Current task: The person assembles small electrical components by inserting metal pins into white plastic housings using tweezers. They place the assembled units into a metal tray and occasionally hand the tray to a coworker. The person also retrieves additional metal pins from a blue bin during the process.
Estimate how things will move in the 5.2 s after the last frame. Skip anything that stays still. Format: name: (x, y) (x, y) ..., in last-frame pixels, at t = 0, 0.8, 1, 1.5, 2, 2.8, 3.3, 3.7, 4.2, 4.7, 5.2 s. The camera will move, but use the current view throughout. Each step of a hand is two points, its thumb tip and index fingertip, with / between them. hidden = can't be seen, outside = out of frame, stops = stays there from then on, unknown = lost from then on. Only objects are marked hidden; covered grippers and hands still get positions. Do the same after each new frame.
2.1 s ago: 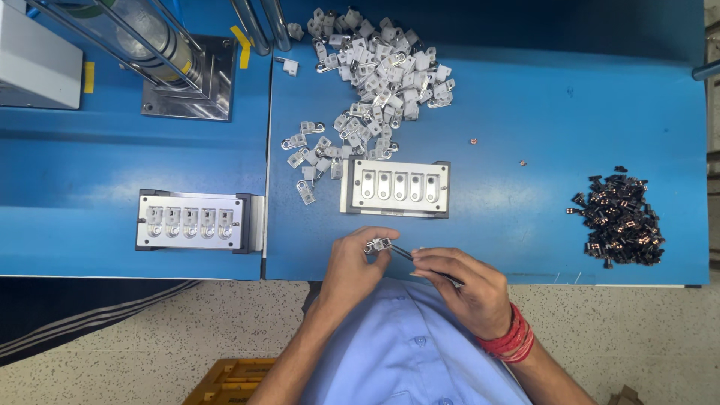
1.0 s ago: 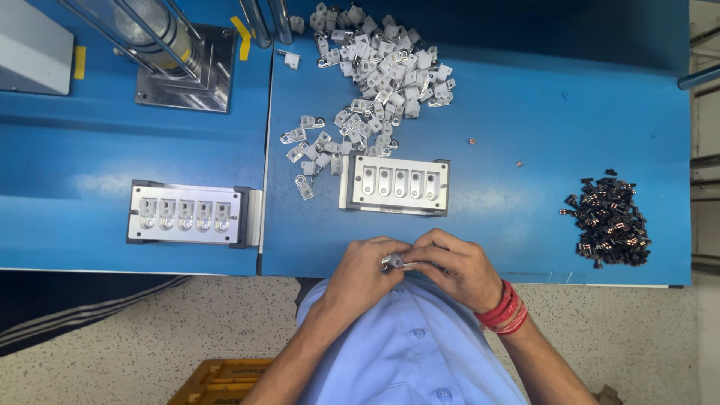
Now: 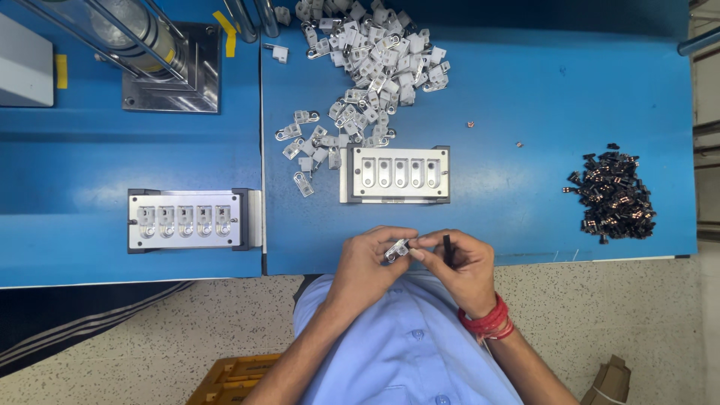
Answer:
black tweezers: (448, 251) (453, 241) (456, 245) (453, 235) (446, 232) (447, 242) (454, 237) (463, 244) (462, 248) (466, 254) (461, 267)
left hand: (409, 256)/(414, 233) (416, 254)/(413, 229) (416, 253)/(412, 228) (416, 261)/(413, 234) (408, 254)/(411, 236) (411, 255)/(414, 237) (412, 259)/(413, 233) (406, 246)/(413, 235) (394, 233)/(406, 232) (396, 238)/(404, 234) (404, 260)/(408, 236)
right hand: (421, 253)/(422, 241) (421, 248)/(428, 237) (420, 247)/(430, 237) (423, 249)/(435, 238) (431, 240)/(423, 230) (433, 245)/(425, 239) (447, 240)/(443, 226) (458, 249)/(457, 237) (459, 254)/(457, 244) (463, 259)/(462, 251) (454, 269)/(454, 266)

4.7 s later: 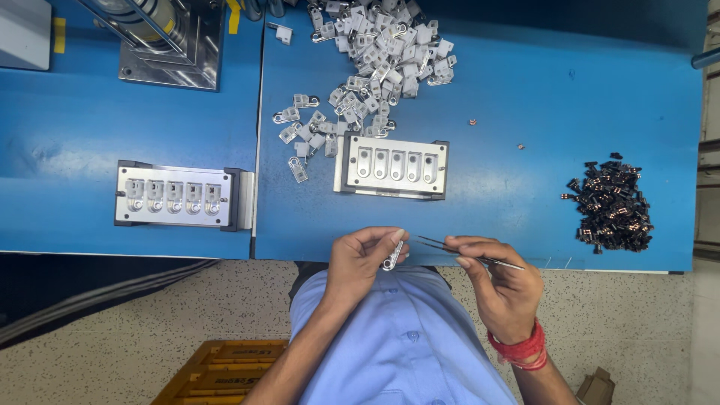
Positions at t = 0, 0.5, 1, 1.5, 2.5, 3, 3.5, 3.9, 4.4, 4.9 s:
black tweezers: (468, 253) (462, 266) (465, 269) (534, 260) (497, 226) (558, 195) (580, 150) (595, 210) (570, 243) (549, 183)
white plastic housing with metal tab: (393, 255) (394, 250) (395, 240) (387, 166) stops
five-slot metal tray: (394, 165) (394, 165) (394, 165) (394, 165) (456, 199) (437, 169) stops
small copper pin: (521, 146) (521, 146) (521, 146) (521, 146) (521, 146) (521, 146) (517, 179) (513, 212) hidden hidden
handful of small black parts: hidden hidden hidden hidden hidden hidden hidden (511, 211) (491, 218) (492, 238)
left hand: (397, 236)/(404, 231) (404, 258)/(409, 234) (403, 250)/(412, 225) (386, 173)/(364, 134) (468, 200)/(468, 133) outside outside (540, 188)/(530, 169) (528, 224)/(515, 192) (510, 202)/(498, 212)
right hand: (464, 259)/(464, 250) (455, 269)/(455, 266) (441, 262)/(436, 254) (508, 256)/(510, 242) (474, 232)/(497, 206) (549, 190)/(549, 188) (566, 147)/(573, 143) (575, 208)/(581, 180) (553, 233)/(561, 216) (535, 195)/(537, 178)

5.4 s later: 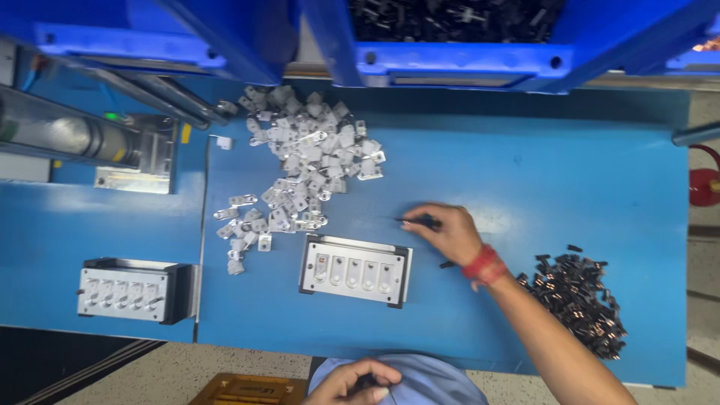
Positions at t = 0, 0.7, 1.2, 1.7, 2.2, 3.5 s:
black tweezers: (419, 222) (434, 362) (459, 366) (506, 356) (475, 361) (441, 388)
small copper pin: (401, 224) (413, 340) hidden hidden hidden hidden
handful of small black parts: (366, 384) (375, 332) (427, 364) (419, 339) (437, 359) (401, 372)
left hand: (382, 392)/(393, 381) (405, 343)/(412, 339) (445, 343)/(450, 349) (434, 330)/(417, 312) (436, 358)/(445, 344) (422, 375)/(415, 373)
right hand: (405, 229)/(406, 216) (409, 355)/(419, 345) (457, 368)/(462, 356) (486, 367)/(487, 349) (459, 376)/(459, 358) outside/(416, 379)

